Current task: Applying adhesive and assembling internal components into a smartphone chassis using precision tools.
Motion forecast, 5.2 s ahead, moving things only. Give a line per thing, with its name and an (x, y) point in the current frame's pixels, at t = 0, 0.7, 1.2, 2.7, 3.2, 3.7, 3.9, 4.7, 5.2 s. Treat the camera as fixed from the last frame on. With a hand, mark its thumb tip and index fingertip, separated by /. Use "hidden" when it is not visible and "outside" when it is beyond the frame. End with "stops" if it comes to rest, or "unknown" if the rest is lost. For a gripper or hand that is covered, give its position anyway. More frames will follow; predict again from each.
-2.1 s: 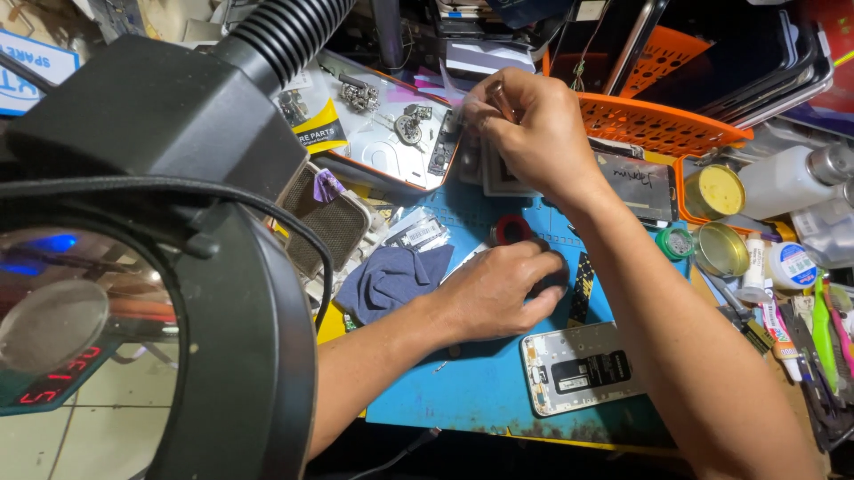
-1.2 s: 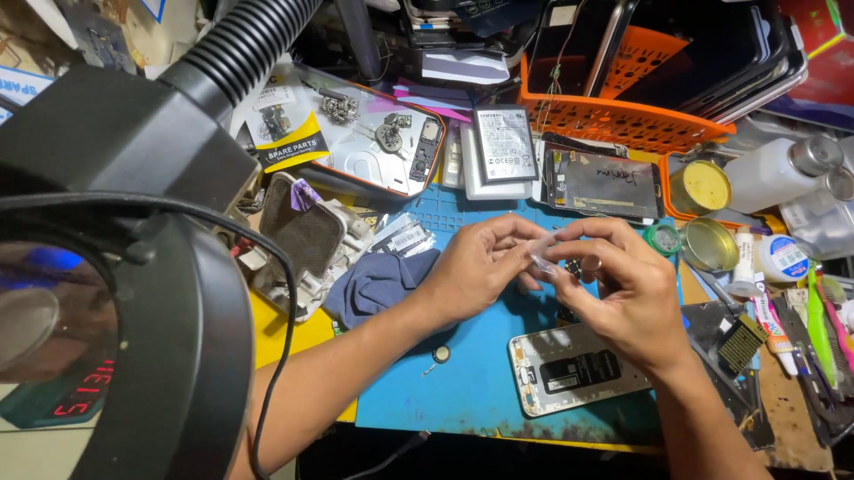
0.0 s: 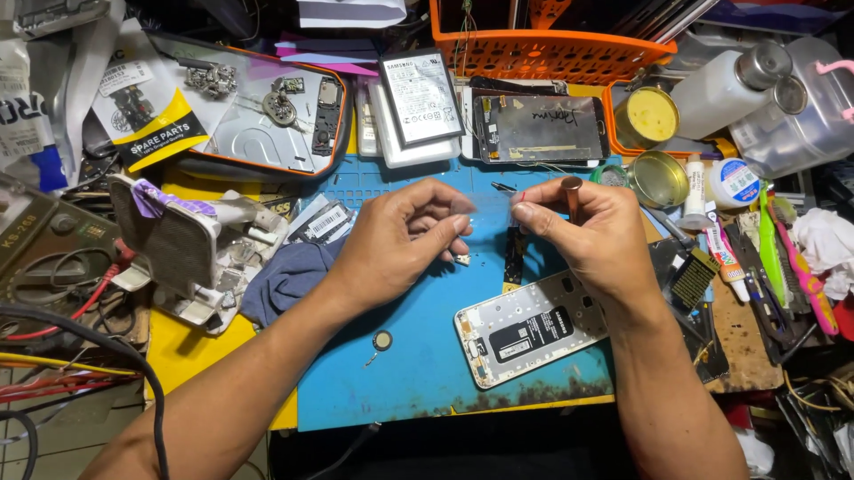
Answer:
copper-colored precision screwdriver: (572, 199) (531, 225) (519, 244) (542, 219) (548, 206) (543, 225) (535, 242) (514, 234) (524, 221)
small clear plastic bag: (491, 213) (483, 237) (475, 242) (466, 227) (476, 228) (480, 235) (474, 244) (469, 237) (466, 233)
left hand: (463, 218)/(472, 207) (494, 270)/(487, 209) (481, 238)/(463, 242) (458, 233)/(454, 246) (453, 238)/(466, 210) (457, 247)/(460, 244) (450, 250)/(455, 249) (451, 243)/(453, 244) (451, 233)/(452, 238)
right hand: (517, 204)/(519, 197) (482, 238)/(493, 248) (475, 242)/(483, 243) (492, 214)/(485, 187) (503, 215)/(499, 199) (502, 215)/(493, 205) (494, 229)/(482, 222) (492, 243)/(482, 227) (494, 229)/(483, 198)

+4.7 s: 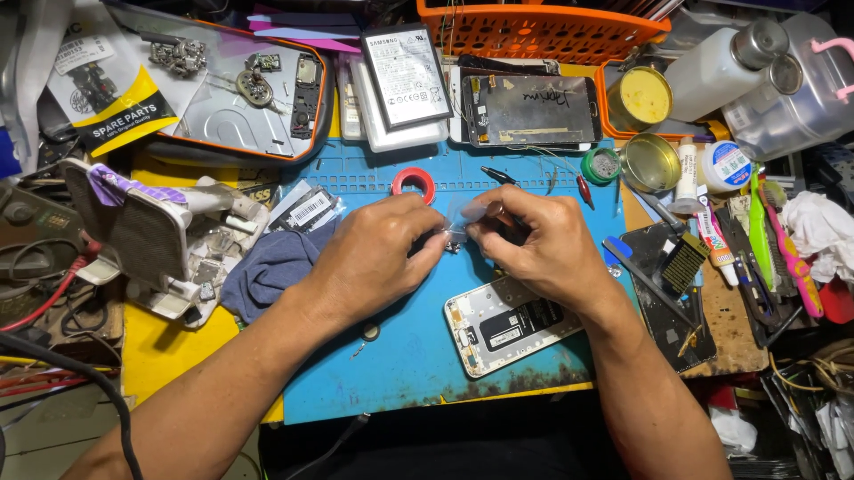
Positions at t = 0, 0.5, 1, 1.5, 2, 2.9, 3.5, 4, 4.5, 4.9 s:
copper-colored precision screwdriver: (504, 220) (514, 207) (502, 221) (501, 222) (516, 212) (483, 220) (478, 223) (517, 204) (562, 213) (557, 220)
small clear plastic bag: (458, 224) (456, 220) (456, 226) (462, 240) (465, 214) (340, 181) stops
tiny circuit board: (452, 247) (452, 247) (452, 247) (452, 247) (452, 247) (452, 247) (452, 247) (442, 232) (438, 230) hidden
left hand: (439, 230)/(442, 231) (439, 220)/(440, 225) (433, 231)/(440, 231) (434, 226)/(439, 226) (462, 238)/(460, 215) (422, 225)/(435, 208) (440, 254)/(439, 219) (445, 237)/(434, 225) (444, 236)/(437, 221) (452, 243)/(447, 227)
right hand: (481, 229)/(471, 214) (483, 215)/(472, 184) (476, 223)/(479, 237) (471, 228)/(476, 230) (482, 210)/(483, 217) (470, 237)/(464, 233) (474, 228)/(466, 229) (507, 212)/(504, 210) (569, 189)/(587, 184) (563, 193)/(584, 195)

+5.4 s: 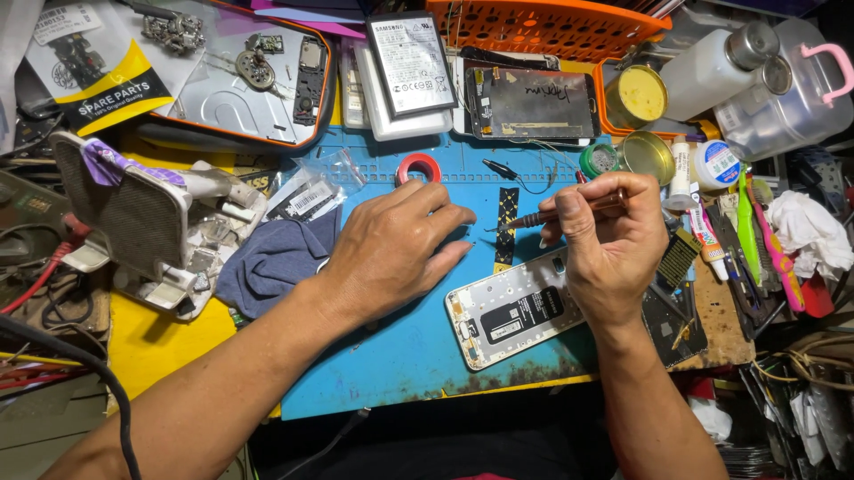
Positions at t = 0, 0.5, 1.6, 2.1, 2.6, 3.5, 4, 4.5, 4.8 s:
copper-colored precision screwdriver: (556, 213) (552, 222) (565, 223) (562, 223) (607, 238) (602, 238) (594, 238) (581, 240) (578, 242)
white smartphone chassis: (520, 311) (520, 311) (520, 311) (520, 311) (531, 307) (538, 296) (529, 296) stops
left hand: (463, 241)/(462, 221) (470, 242)/(463, 237) (478, 237)/(480, 232) (480, 233)/(481, 229) (513, 407)/(481, 289) (483, 332)/(496, 251) (479, 348)/(494, 251) (472, 350)/(489, 255) (470, 352)/(488, 256)
right hand: (564, 187)/(584, 191) (558, 197)/(579, 202) (576, 202)/(596, 206) (554, 220)/(597, 193) (596, 233)/(669, 177) (579, 239)/(621, 194) (569, 240)/(604, 196) (568, 236)/(606, 198) (560, 238)/(598, 204)

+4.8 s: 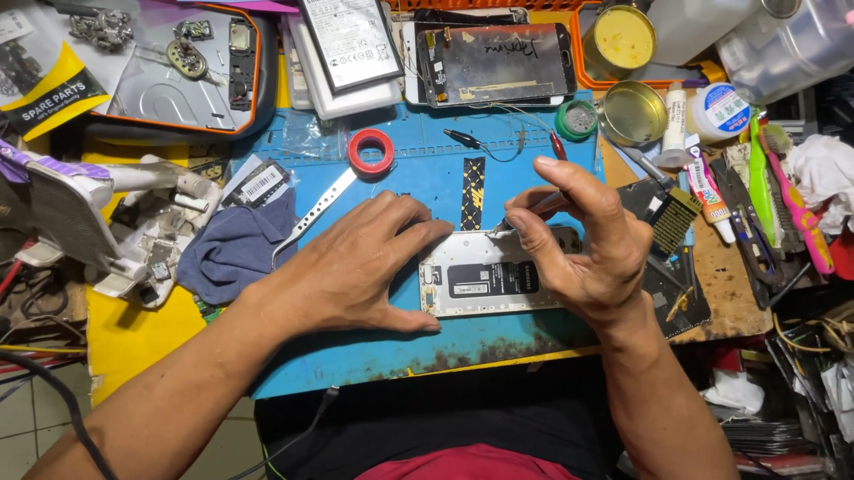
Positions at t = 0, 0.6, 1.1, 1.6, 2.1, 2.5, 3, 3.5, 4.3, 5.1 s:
copper-colored precision screwdriver: (531, 211) (515, 182) (523, 194) (514, 199) (525, 202) (493, 178) (506, 184) (513, 258) (504, 280) (504, 283)
white smartphone chassis: (500, 271) (500, 256) (500, 255) (500, 256) (500, 256) (491, 266) (492, 265) (496, 253) stops
left hand: (435, 331)/(448, 231) (441, 311)/(442, 217) (446, 323)/(440, 220) (444, 326)/(437, 224) (444, 325)/(437, 228) (430, 329)/(430, 236) (431, 327)/(429, 230) (432, 322)/(436, 216) (424, 320)/(435, 219) (425, 317)/(432, 221)
right hand: (516, 207)/(547, 167) (512, 185)/(519, 115) (501, 190)/(524, 144) (505, 203)/(516, 154) (505, 212)/(537, 148) (483, 182)/(511, 130) (500, 183)/(533, 136) (511, 265)/(551, 219) (506, 288)/(539, 246) (508, 288)/(543, 251)

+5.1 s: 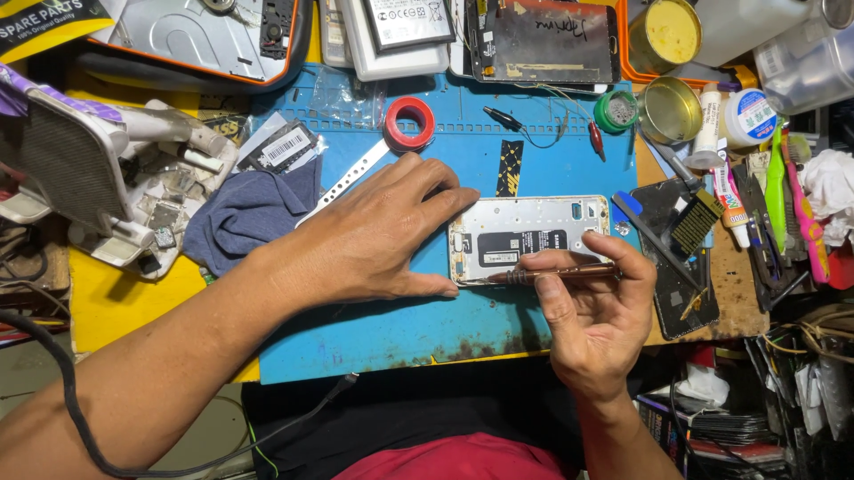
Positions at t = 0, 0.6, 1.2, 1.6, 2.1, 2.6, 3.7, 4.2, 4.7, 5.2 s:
copper-colored precision screwdriver: (544, 273) (543, 273) (539, 269) (540, 270) (540, 270) (540, 270) (481, 280) (501, 280) (495, 279) (491, 281)
right hand: (547, 279)/(590, 243) (545, 278)/(589, 241) (544, 272)/(586, 231) (545, 271)/(588, 232) (543, 271)/(590, 234) (543, 269)/(593, 231) (488, 292)/(483, 250) (483, 291)/(507, 233) (485, 277)/(503, 246) (483, 298)/(490, 252)

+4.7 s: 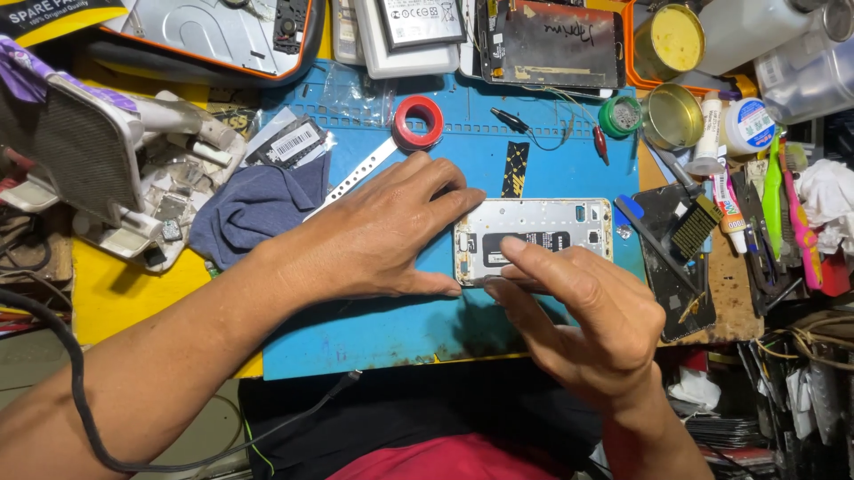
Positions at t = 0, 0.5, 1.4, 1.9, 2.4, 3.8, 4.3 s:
copper-colored precision screwdriver: (504, 280) (501, 281) (562, 185) (551, 183) (584, 191) (540, 155) (519, 162)
tiny circuit board: hidden hidden hidden (444, 181) (446, 180) (469, 187) (479, 191)
left hand: (458, 301)/(477, 204) (458, 295)/(478, 205) (474, 264)/(455, 215) (417, 163)/(430, 150) (443, 189)/(435, 171) (460, 196)/(456, 179) (468, 195)/(466, 180)
right hand: (494, 278)/(514, 247) (491, 298)/(502, 252) (566, 176)/(603, 134) (553, 179)/(592, 139) (589, 182)/(618, 139) (502, 163)/(525, 177) (496, 169)/(525, 185)

